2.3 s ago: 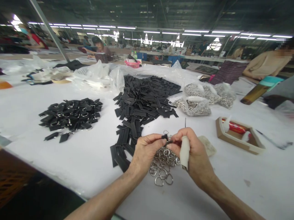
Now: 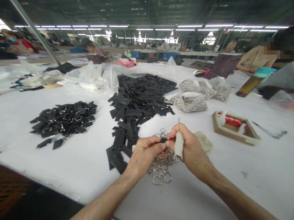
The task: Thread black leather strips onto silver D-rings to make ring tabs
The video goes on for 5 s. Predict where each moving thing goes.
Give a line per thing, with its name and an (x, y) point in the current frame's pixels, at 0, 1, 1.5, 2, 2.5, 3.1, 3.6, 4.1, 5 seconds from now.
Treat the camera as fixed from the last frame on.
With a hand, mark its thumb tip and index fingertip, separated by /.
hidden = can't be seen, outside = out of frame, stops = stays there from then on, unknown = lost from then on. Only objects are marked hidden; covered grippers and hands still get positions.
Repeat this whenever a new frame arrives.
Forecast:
black leather strip with silver D-ring: (163, 142) (163, 143) (162, 143) (161, 145) (167, 144) (168, 146) (169, 148) (174, 154) (176, 159)
awl with white wrapped handle: (179, 143) (179, 142) (189, 139) (236, 133) (241, 129) (223, 132) (245, 133) (224, 142) (213, 143)
left hand: (168, 145)/(168, 149) (170, 145)/(169, 148) (167, 143)/(166, 146) (168, 142)/(167, 147) (171, 143)/(171, 146) (172, 145)/(172, 148) (174, 148)/(175, 152) (178, 157)/(180, 159) (179, 163)/(181, 167)
right hand: (169, 143)/(172, 140) (166, 145)/(172, 140) (173, 137)/(180, 138) (210, 126)/(210, 133) (218, 130)/(224, 138) (209, 135)/(214, 140) (215, 130)/(219, 139) (198, 140)/(203, 149) (191, 145)/(196, 153)

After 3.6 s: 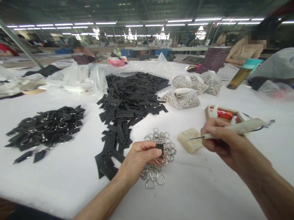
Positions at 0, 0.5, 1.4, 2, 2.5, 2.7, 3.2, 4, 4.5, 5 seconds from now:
black leather strip with silver D-ring: (160, 151) (165, 157) (167, 162) (164, 161) (160, 155) (158, 152) (159, 150) (164, 152) (167, 157) (167, 158)
awl with white wrapped handle: (234, 130) (214, 141) (203, 143) (220, 135) (219, 146) (214, 150) (191, 157) (186, 159) (191, 155) (191, 154)
left hand: (165, 151)/(166, 154) (169, 160)/(171, 161) (171, 166)/(173, 169) (169, 163)/(169, 169) (165, 156)/(165, 159) (163, 153)/(161, 156) (163, 152)/(161, 147) (166, 155)/(164, 157) (166, 153)/(165, 155) (167, 153)/(164, 154)
right hand: (205, 128)/(209, 138) (187, 141)/(193, 149) (181, 146)/(187, 154) (195, 137)/(202, 144) (191, 141)/(193, 144) (187, 143)/(190, 143) (170, 149)/(171, 149) (170, 150)/(171, 152) (171, 150)/(173, 149) (171, 151)/(174, 150)

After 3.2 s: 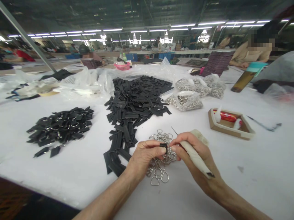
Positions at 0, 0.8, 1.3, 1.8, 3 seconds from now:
black leather strip with silver D-ring: (164, 148) (168, 149) (171, 154) (171, 155) (171, 148)
left hand: (167, 149)/(165, 146) (170, 153)/(168, 155) (170, 151)/(168, 153) (170, 150)/(168, 151) (174, 153)/(175, 151)

